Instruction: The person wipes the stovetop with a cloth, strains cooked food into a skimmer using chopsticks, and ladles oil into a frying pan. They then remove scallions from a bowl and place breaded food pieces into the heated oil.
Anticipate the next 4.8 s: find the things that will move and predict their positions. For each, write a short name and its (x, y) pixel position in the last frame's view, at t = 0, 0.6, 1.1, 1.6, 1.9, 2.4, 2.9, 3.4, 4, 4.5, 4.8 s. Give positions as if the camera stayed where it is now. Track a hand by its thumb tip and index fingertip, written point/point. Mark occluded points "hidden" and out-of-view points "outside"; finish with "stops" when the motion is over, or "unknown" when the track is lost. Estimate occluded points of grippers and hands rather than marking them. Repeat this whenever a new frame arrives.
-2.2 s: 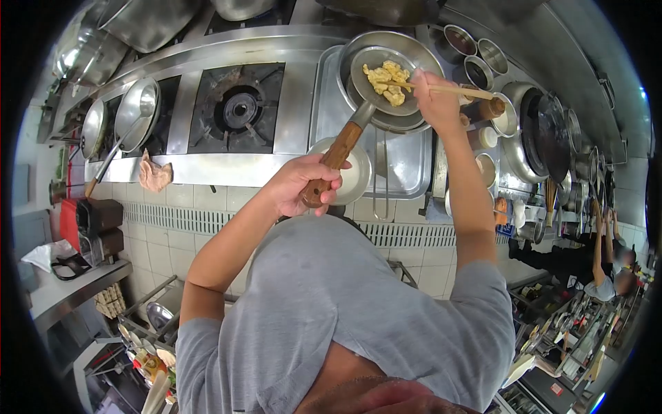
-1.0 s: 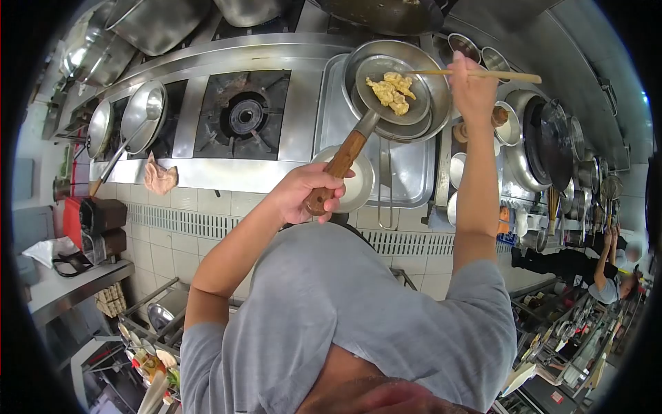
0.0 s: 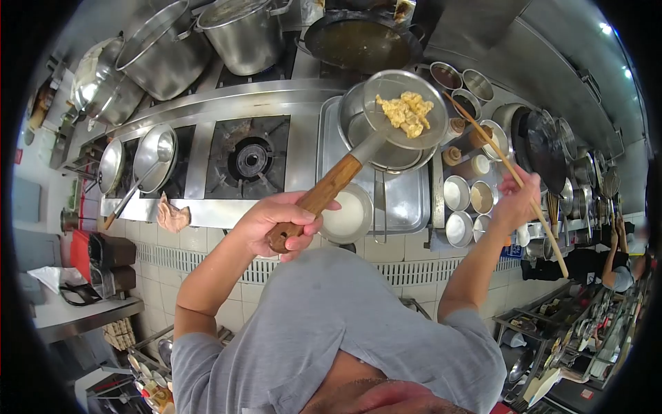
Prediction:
wooden-handled mesh skimmer: (383, 135) (353, 65) (359, 54) (353, 58) stops
long wooden chopsticks: (514, 176) (509, 230) (499, 261) (433, 380) (386, 401) (347, 391) (350, 366) (350, 366) (350, 366) (350, 366) hidden
battered fried food pieces: (405, 113) (367, 52) (375, 56) hidden hidden hidden hidden hidden (354, 47) stops
left hand: (310, 216)/(336, 208) (340, 83)/(353, 92) (349, 37)/(363, 55) (323, 30)/(363, 71) (311, 177)/(338, 197) (282, 321)/(292, 317) (260, 357)/(272, 349) (235, 346)/(249, 336) (246, 354)/(274, 343) (253, 336)/(279, 361) (253, 395)/(273, 389)
right hand: (534, 175)/(516, 166) (535, 238)/(515, 225) (522, 284)/(503, 263) (425, 397)/(422, 380) outside (351, 409)/(344, 406) (321, 402)/(316, 402) (285, 362)/(286, 360) (256, 335)/(249, 326) (261, 399)/(237, 352) (255, 361)/(265, 343)

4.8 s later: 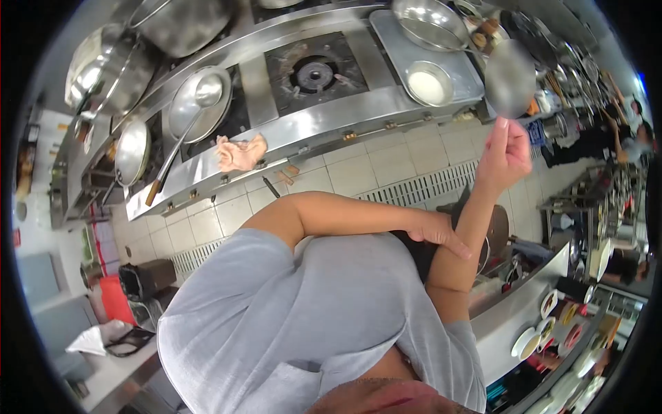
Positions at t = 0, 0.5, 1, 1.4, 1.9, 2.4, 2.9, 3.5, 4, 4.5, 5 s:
left hand: (466, 259)/(470, 250) (350, 164)/(357, 156) (229, 70)/(506, 68) (437, 64)/(437, 69) (292, 127)/(311, 125) (272, 118)/(291, 117) (277, 127)/(294, 126) (278, 130)/(296, 126) (274, 126)/(292, 123) (281, 124)/(297, 120) (280, 135)/(295, 129)
right hand: (510, 123)/(498, 118) (418, 228)/(422, 222) (397, 122)/(394, 110) outside outside outside outside outside outside stops

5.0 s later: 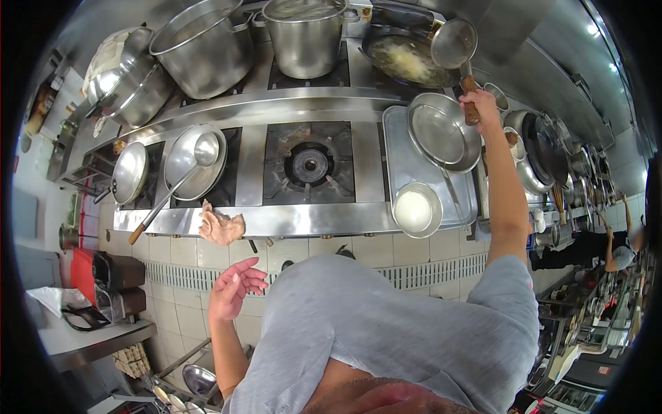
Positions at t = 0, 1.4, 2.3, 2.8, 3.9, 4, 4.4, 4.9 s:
wooden-handled mesh skimmer: (461, 62) (454, 67) (487, 77) (476, 71) (473, 74) (463, 77) (460, 74) (475, 82)
left hand: (237, 274)/(256, 261) (330, 253)/(343, 242) (459, 207)/(463, 213) (449, 219)/(451, 223) (440, 227)/(442, 230) (439, 227)/(442, 230) (437, 226)/(441, 230) (422, 222)/(428, 224)
right hand: (464, 97)/(466, 95) (472, 101)/(465, 96) (489, 109)/(488, 106) (471, 100)/(474, 98) (472, 107)/(473, 106) (469, 106)/(470, 106) (470, 102)/(467, 101) (489, 116)/(486, 113)

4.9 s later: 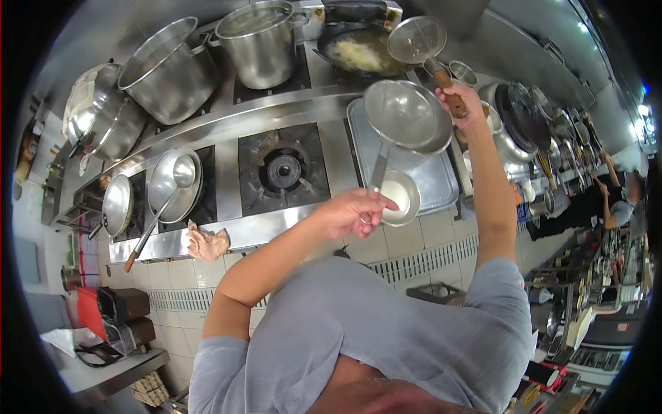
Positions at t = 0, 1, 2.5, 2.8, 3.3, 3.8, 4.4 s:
wooden-handled mesh skimmer: (427, 59) (432, 144) (428, 161) stops
large metal-handled mesh strainer: (402, 117) (390, 104) (411, 118) stops
left hand: (385, 206)/(393, 208) (365, 200)/(379, 203) (320, 410)/(342, 407) outside outside (335, 345)/(332, 331) (255, 393)/(268, 378)
right hand: (446, 89)/(443, 87) (441, 203)/(437, 187) (284, 371)/(285, 370) (304, 373)/(303, 370) outside (369, 413)/(383, 412) (368, 413)/outside

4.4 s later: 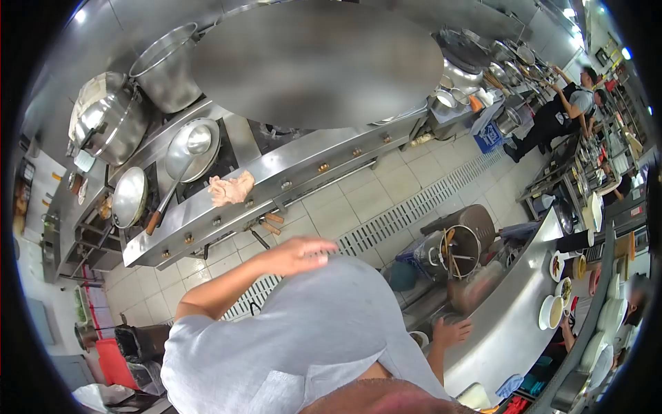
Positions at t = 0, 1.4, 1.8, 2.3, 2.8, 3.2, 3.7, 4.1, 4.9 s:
left hand: (324, 259)/(332, 248) (292, 231)/(292, 224) (299, 279)/(303, 273) (292, 287)/(300, 275) (283, 297)/(293, 277) (279, 300)/(289, 283) (282, 295)/(291, 280) (286, 294)/(296, 279) (290, 282)/(300, 270)

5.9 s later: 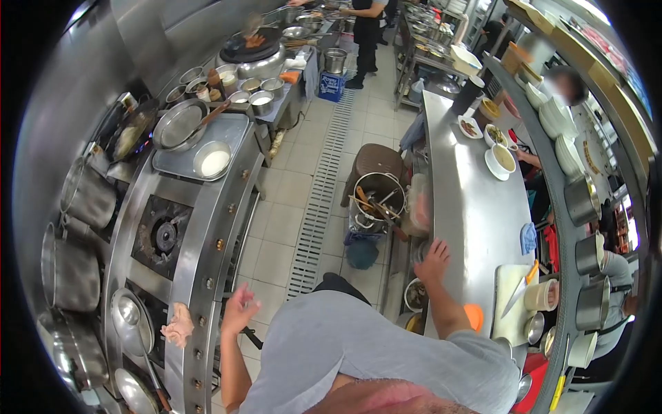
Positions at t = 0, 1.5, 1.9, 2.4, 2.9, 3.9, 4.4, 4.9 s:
left hand: (258, 306)/(247, 285) (393, 274)/(394, 244) (384, 229)/(381, 216) (380, 217)/(389, 216) (387, 226)/(403, 228) (381, 229)/(383, 230) (320, 267)/(317, 270) (319, 272)/(316, 276)
right hand: (418, 262)/(440, 240) (384, 266)/(379, 270) (374, 230)/(364, 238) (411, 223)/(388, 226) (408, 214)/(383, 215) (416, 270)/(415, 254) (430, 229)/(436, 220) (427, 229)/(431, 220)

